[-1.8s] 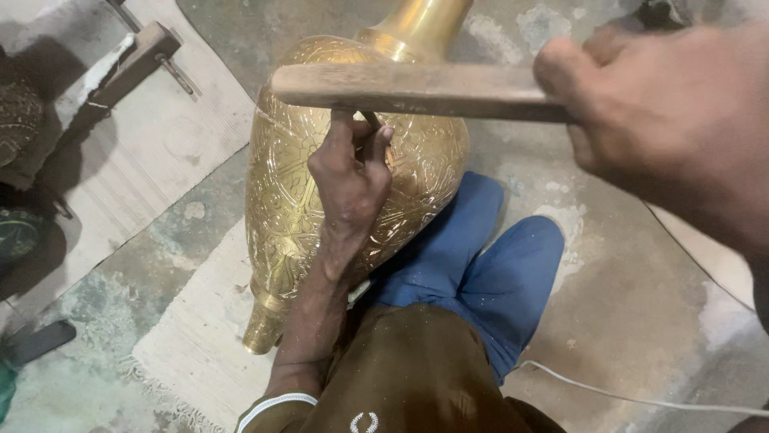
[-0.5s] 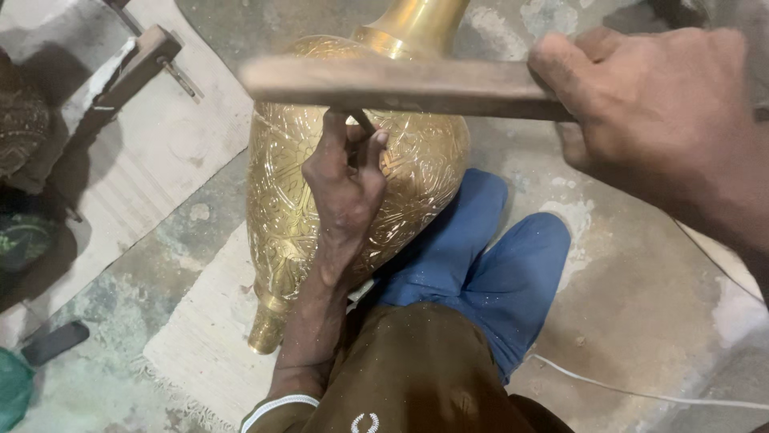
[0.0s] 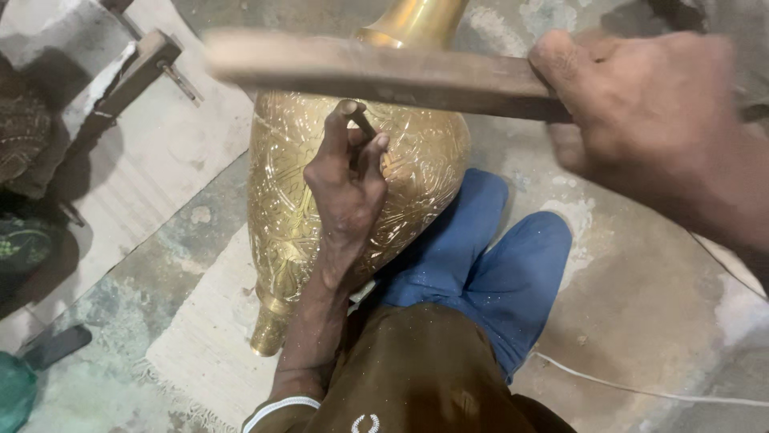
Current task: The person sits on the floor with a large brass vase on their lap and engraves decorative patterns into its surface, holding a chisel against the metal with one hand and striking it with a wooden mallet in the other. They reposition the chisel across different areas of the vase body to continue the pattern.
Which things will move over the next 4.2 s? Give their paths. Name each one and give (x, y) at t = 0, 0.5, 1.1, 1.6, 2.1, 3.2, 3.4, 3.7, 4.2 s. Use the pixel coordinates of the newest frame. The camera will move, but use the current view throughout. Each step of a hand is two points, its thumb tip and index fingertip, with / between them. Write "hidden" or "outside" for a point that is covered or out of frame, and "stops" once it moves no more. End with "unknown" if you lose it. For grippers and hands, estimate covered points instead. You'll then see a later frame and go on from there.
wooden mallet stick: (457, 82) (445, 71) (469, 104) (444, 87) (445, 91) (457, 88) (471, 108) (445, 87) (476, 51)
small metal chisel: (364, 123) (367, 123) (370, 135) (369, 128) (370, 127) (371, 130) (377, 138) (374, 131) (358, 82)
left hand: (382, 130)/(361, 102) (386, 129)/(364, 100) (383, 133)/(364, 97) (384, 137)/(363, 104) (389, 134)/(371, 108) (386, 138)/(369, 108) (389, 138)/(373, 110) (389, 137)/(374, 111) (375, 94)/(352, 62)
right hand: (561, 104)/(557, 68) (544, 123)/(556, 66) (575, 116)/(575, 85) (563, 124)/(573, 89) (573, 122)/(583, 97) (552, 129)/(557, 86) (559, 112)/(567, 89) (547, 132)/(559, 97) (571, 128)/(578, 73)

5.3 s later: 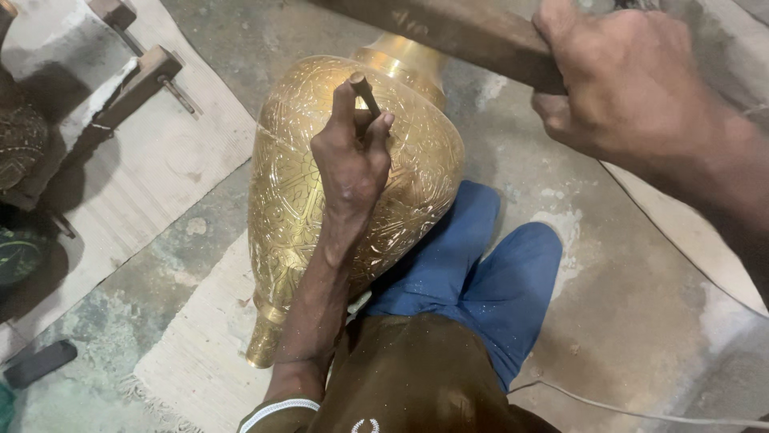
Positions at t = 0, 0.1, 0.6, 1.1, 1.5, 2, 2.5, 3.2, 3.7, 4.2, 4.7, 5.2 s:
wooden mallet stick: (463, 30) (478, 60) (454, 54) (457, 45) (458, 55) (456, 57) (456, 58) (456, 58) (452, 40) (448, 56) (460, 67) (458, 56)
left hand: (386, 106)/(371, 89) (383, 108)/(363, 79) (386, 110)/(369, 83) (379, 104)/(367, 80) (381, 105)/(368, 85) (378, 107)/(366, 82) stops
right hand: (541, 82)/(547, 23) (576, 70)/(571, 45) (563, 64)/(549, 45) (560, 61)/(551, 37) (544, 64)/(534, 18) (552, 73)/(546, 49) unknown

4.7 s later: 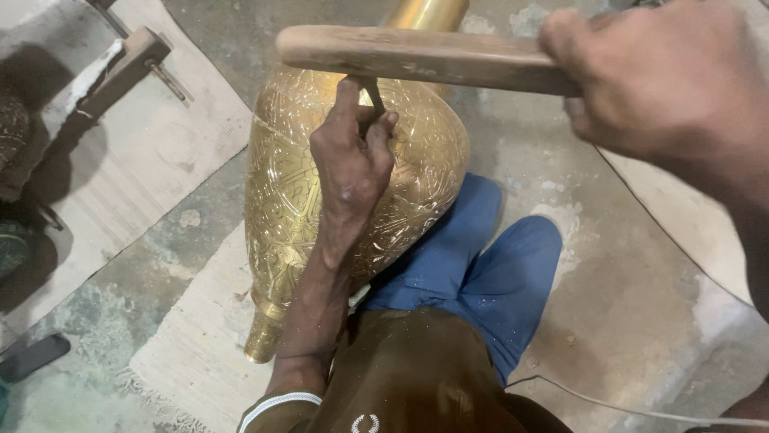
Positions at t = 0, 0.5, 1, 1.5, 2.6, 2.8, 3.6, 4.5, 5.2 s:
wooden mallet stick: (475, 61) (473, 49) (467, 30) (462, 44) (461, 50) (465, 51) (527, 100) (570, 50) (539, 95)
small metal chisel: (375, 96) (375, 94) (377, 94) (377, 95) (381, 95) (391, 92) (461, 94) stops
left hand: (385, 105)/(367, 70) (381, 105)/(370, 70) (390, 108)/(373, 69) (390, 111)/(376, 68) (388, 112)/(385, 72) (398, 115)/(394, 71) (455, 115)/(463, 87) stops
right hand: (581, 92)/(573, 43) (582, 80)/(572, 39) (579, 84)/(571, 38) (569, 87)/(562, 29) (565, 81)/(550, 36) (571, 100)/(559, 61) (529, 173)/(538, 152) (548, 132)/(560, 114) (543, 142)/(548, 126)

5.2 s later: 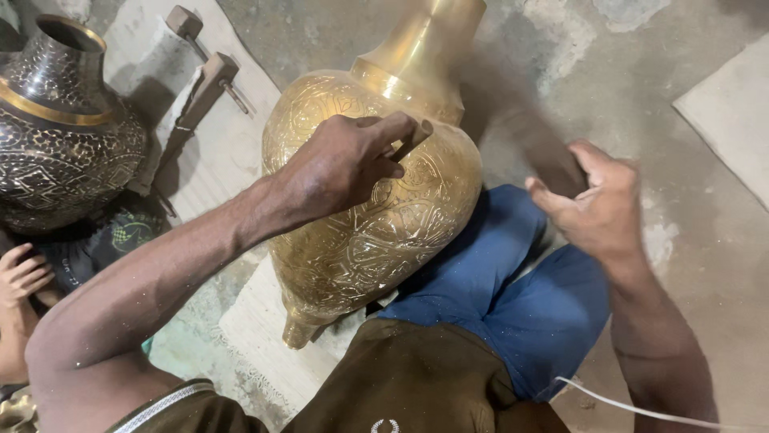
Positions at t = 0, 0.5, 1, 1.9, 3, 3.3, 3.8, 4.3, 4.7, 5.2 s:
wooden mallet stick: (529, 132) (539, 134) (556, 111) (528, 143) (542, 117) (498, 137) (533, 131) (491, 140) (485, 141) (533, 124)
right hand: (531, 190)/(540, 170) (526, 192)/(532, 176) (522, 186)/(537, 170) (517, 194)/(524, 184) (527, 201)/(538, 191) (524, 206)/(531, 190) (514, 202)/(524, 195) (515, 209)/(525, 192) (512, 209)/(522, 192) (511, 199)/(523, 182)

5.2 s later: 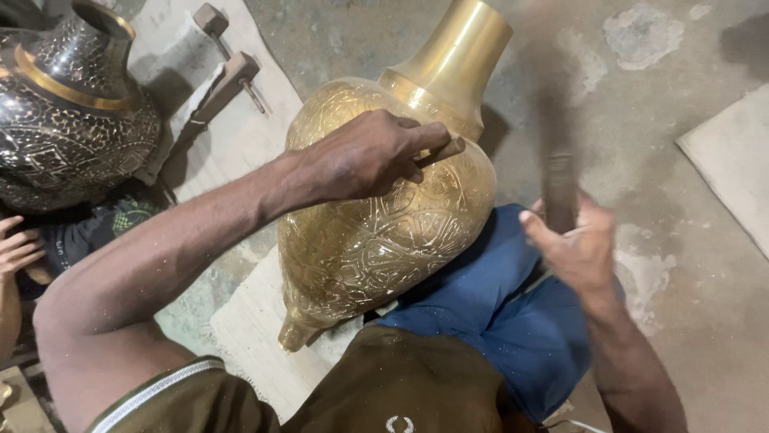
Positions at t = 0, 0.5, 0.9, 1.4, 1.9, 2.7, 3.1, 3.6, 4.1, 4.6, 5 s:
wooden mallet stick: (556, 144) (582, 122) (507, 150) (574, 135) (599, 142) (515, 173) (557, 122) (508, 175) (468, 155) (564, 147) (495, 167)
small metal chisel: (439, 154) (439, 153) (437, 155) (408, 151) (409, 152) (408, 154) (411, 155) (409, 157) (402, 160) (414, 158) (416, 158)
left hand: (424, 160)/(441, 153) (426, 170)/(439, 148) (424, 167)/(445, 149) (400, 167)/(404, 155) (399, 162)/(408, 150) (399, 167)/(412, 149) (399, 167)/(414, 152) (398, 168)/(411, 154) (391, 167)/(416, 147) (400, 171)/(415, 152) (401, 161)/(423, 150)
right hand: (530, 215)/(542, 199) (529, 215)/(540, 205) (529, 218)/(538, 201) (528, 227)/(548, 214) (506, 215)/(514, 210) (514, 210)/(525, 201) (511, 210)/(525, 198) (506, 205)/(521, 195) (507, 214)/(520, 190) (520, 216)/(534, 215) (526, 228)/(543, 213)

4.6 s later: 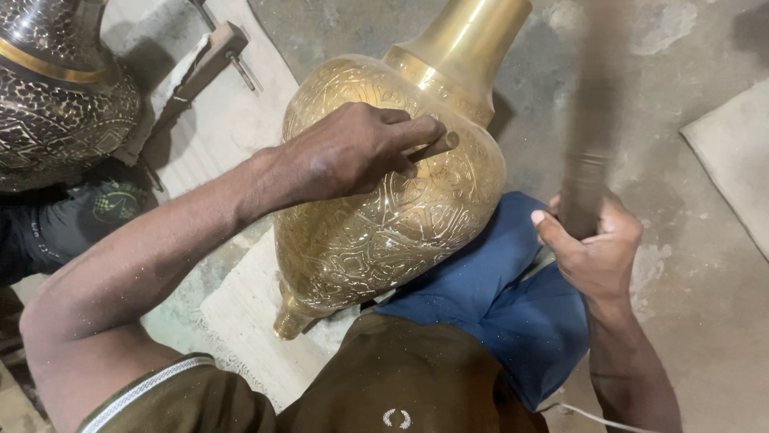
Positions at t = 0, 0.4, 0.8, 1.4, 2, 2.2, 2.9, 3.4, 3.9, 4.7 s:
wooden mallet stick: (591, 138) (512, 157) (502, 163) (593, 193) (548, 222) (528, 211) (530, 213) (537, 209) (526, 210) (570, 205)
small metal chisel: (433, 148) (434, 148) (428, 153) (433, 179) (433, 179) (429, 179) stops
left hand: (416, 162)/(434, 141) (417, 150)/(442, 139) (415, 161)/(433, 146) (418, 182)/(448, 174) (416, 184)/(452, 174) (424, 178)/(440, 177) (417, 184)/(441, 171) (418, 181)/(438, 170) (413, 184)/(443, 166) (405, 183)/(439, 170)
right hand: (539, 211)/(554, 209) (542, 222)/(562, 207) (539, 217)/(557, 202) (542, 238)/(552, 234) (534, 245)/(550, 233) (540, 242)/(565, 228) (546, 242)/(556, 233) (549, 247)/(566, 229) (545, 246)/(554, 234) (551, 257)/(558, 243)

